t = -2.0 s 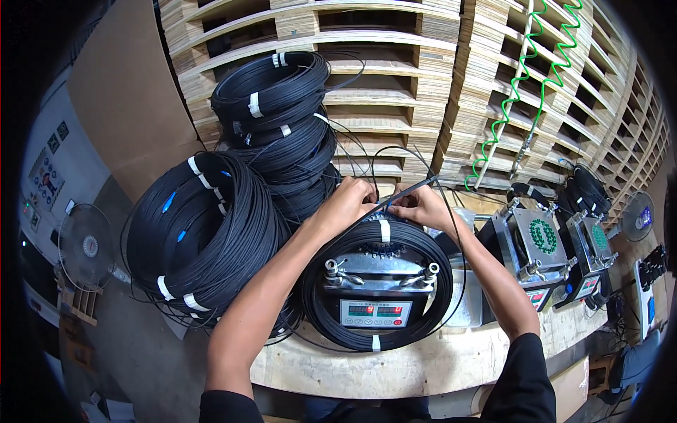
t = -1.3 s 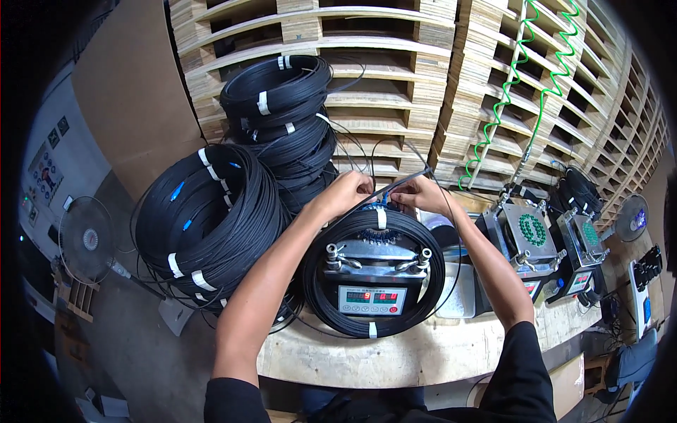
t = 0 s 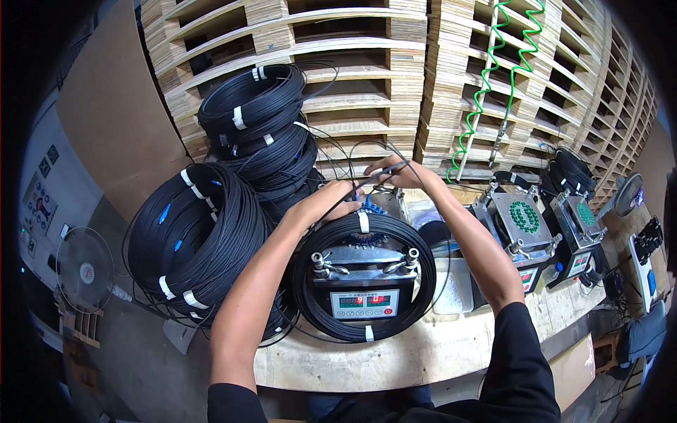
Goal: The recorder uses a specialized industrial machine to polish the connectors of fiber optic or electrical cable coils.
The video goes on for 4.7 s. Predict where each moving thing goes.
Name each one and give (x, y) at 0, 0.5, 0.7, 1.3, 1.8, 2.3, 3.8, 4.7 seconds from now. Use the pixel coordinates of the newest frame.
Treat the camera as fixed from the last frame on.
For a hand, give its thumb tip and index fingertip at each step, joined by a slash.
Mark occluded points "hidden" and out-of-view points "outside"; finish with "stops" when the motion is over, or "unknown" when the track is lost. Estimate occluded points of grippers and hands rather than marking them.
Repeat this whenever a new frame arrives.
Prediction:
left hand: (357, 209)/(356, 198) (359, 204)/(362, 189) (358, 204)/(362, 189) (363, 205)/(363, 193) (328, 175)/(333, 168) (327, 165)/(336, 169) (306, 177)/(287, 165) (328, 272)/(317, 275)
right hand: (377, 180)/(365, 176) (405, 175)/(403, 182) (409, 174)/(404, 174) (399, 173)/(395, 172) (403, 179)/(398, 170) (393, 196)/(396, 178) (390, 195)/(391, 181) (403, 276)/(402, 258)

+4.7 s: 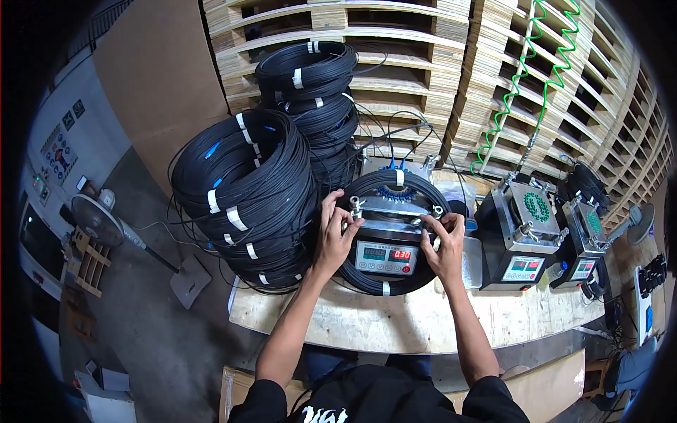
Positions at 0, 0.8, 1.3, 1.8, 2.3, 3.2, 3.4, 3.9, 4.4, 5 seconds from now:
left hand: (361, 218)/(350, 220) (340, 221)/(336, 210) (341, 215)/(335, 216) (341, 213)/(337, 214) (341, 214)/(337, 214) (338, 212)/(337, 213) (337, 212)/(336, 213) (338, 213)/(337, 213) (340, 211)/(337, 211) (343, 209)/(339, 210)
right hand: (426, 234)/(427, 217) (423, 242)/(423, 217) (433, 233)/(444, 229) (442, 229)/(445, 229) (447, 226)/(455, 215) (419, 257)/(439, 232) (404, 271)/(419, 237) (404, 271)/(419, 233) (405, 270)/(418, 235) (447, 220)/(450, 224)

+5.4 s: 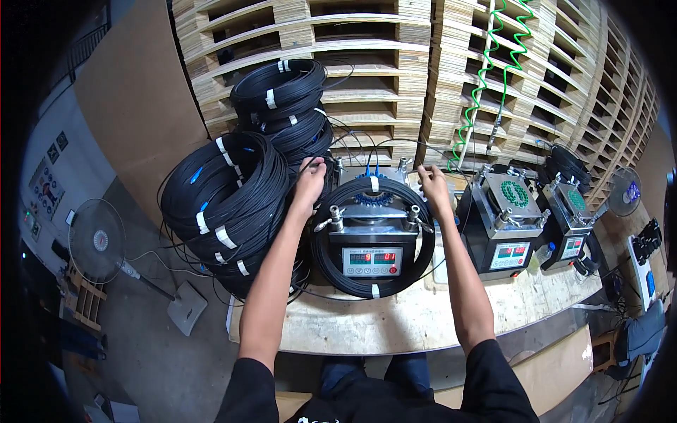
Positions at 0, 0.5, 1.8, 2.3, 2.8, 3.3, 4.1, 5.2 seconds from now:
metal clamp with lever: (404, 165) (395, 165) stops
left hand: (312, 168)/(312, 164) (319, 156)/(321, 163) (333, 158)/(323, 163) (328, 156)/(317, 163) (324, 157)/(320, 159) (316, 155)/(321, 164) stops
right hand: (409, 166)/(410, 170) (398, 154)/(399, 163) (412, 162)/(403, 168) (389, 156)/(385, 171) (400, 154)/(406, 152) (408, 153)/(408, 153) (405, 153)/(403, 157) (405, 153)/(398, 159)

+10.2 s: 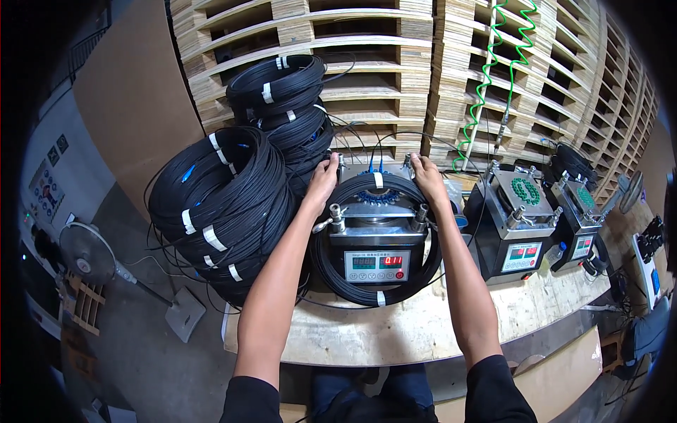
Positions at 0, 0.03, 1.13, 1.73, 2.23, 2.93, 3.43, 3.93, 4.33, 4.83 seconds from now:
left hand: (334, 153)/(333, 165) (333, 154)/(330, 165) (324, 146)/(324, 155) (329, 149)/(335, 152) (334, 148)/(337, 155) (323, 146)/(324, 152) (331, 146)/(336, 154) (332, 146)/(335, 151) stops
right hand: (413, 152)/(414, 159) (411, 152)/(413, 158) (427, 147)/(418, 150) (424, 148)/(411, 152) (417, 146)/(407, 147) (417, 143)/(408, 143) (423, 145)/(410, 152) (428, 146)/(413, 153) (417, 144)/(408, 151) (413, 145)/(408, 149)

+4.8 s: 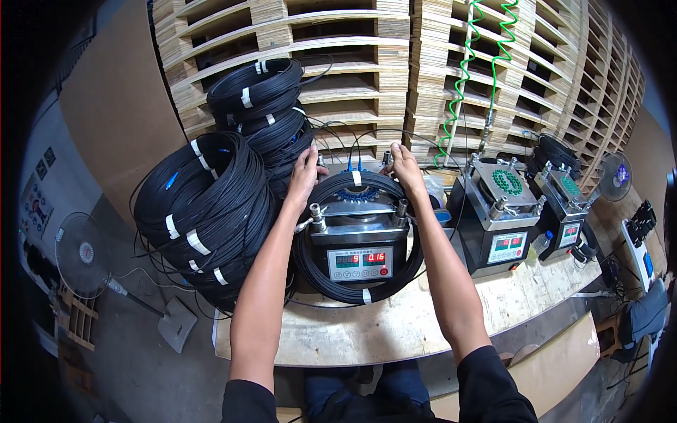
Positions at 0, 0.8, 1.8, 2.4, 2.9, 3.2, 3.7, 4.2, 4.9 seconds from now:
left hand: (314, 147)/(312, 150) (313, 146)/(315, 152) (302, 147)/(295, 148) (311, 147)/(295, 150) (305, 144)/(302, 147) (298, 145)/(301, 152) (303, 145)/(307, 154) (316, 146)/(311, 146) (322, 152)/(315, 147)

